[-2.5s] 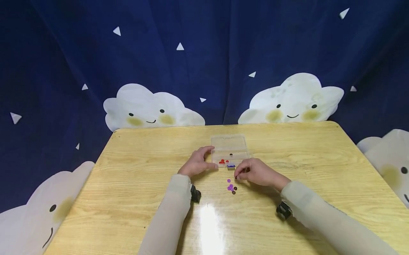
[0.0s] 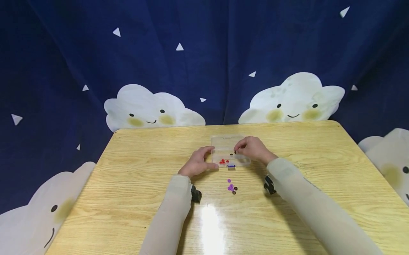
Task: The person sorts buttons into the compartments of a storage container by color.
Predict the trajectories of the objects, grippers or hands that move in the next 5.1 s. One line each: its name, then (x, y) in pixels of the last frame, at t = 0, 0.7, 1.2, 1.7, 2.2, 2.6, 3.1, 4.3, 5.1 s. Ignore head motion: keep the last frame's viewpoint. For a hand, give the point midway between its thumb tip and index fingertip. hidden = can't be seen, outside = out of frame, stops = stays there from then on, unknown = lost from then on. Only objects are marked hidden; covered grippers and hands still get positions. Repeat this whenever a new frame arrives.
right hand: (238, 151) (238, 152) (238, 153) (238, 152) (240, 152) (240, 166) (239, 179) (236, 187) (238, 188)

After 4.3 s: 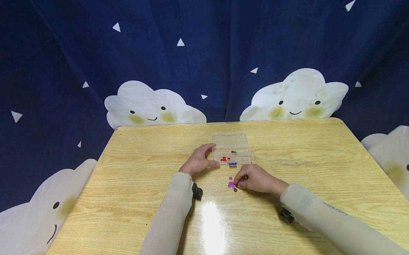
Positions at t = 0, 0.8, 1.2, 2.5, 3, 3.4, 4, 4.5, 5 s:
dark brown button: (237, 186) (237, 186) (236, 186) (237, 175) (238, 163) (236, 155) (232, 150) stops
right hand: (238, 185) (239, 186) (239, 186) (240, 175) (241, 163) (239, 154) (235, 149) stops

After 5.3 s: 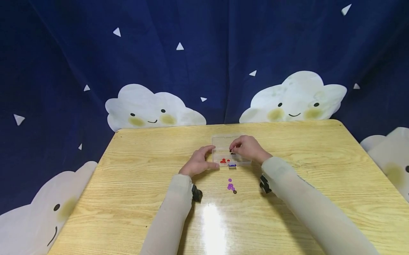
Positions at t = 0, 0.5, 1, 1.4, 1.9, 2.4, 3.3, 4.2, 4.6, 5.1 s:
right hand: (234, 150) (233, 150) (231, 151) (232, 150) (233, 153) (236, 161) (238, 190) stops

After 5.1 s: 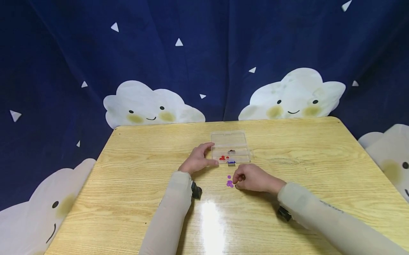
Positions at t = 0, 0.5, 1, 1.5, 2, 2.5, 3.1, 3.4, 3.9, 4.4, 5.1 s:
dark brown button: (237, 186) (237, 186) (237, 187) (237, 187) (236, 182) (236, 170) (232, 151) (231, 150) (232, 147) (229, 147) (229, 149)
right hand: (238, 186) (237, 185) (239, 185) (239, 186) (237, 181) (238, 170) (235, 151) (234, 149) stops

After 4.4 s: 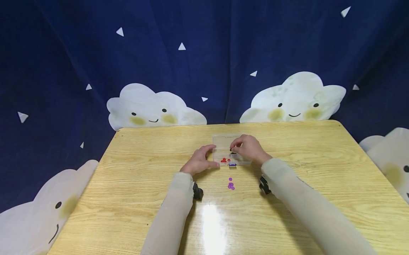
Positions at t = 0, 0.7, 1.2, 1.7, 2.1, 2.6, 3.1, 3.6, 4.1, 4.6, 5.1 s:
right hand: (234, 149) (234, 150) (234, 150) (235, 151) (235, 149) (235, 151) (235, 157) (233, 166) (232, 177) (231, 184) (230, 184)

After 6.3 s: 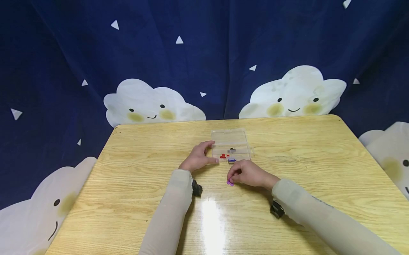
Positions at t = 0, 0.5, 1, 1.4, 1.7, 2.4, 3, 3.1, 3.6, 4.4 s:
purple button: (229, 181) (230, 180) (231, 177) (233, 174) (233, 172) (240, 161) (243, 155) (243, 153) stops
right hand: (231, 180) (232, 179) (232, 177) (234, 173) (234, 172) (242, 160) (245, 153) stops

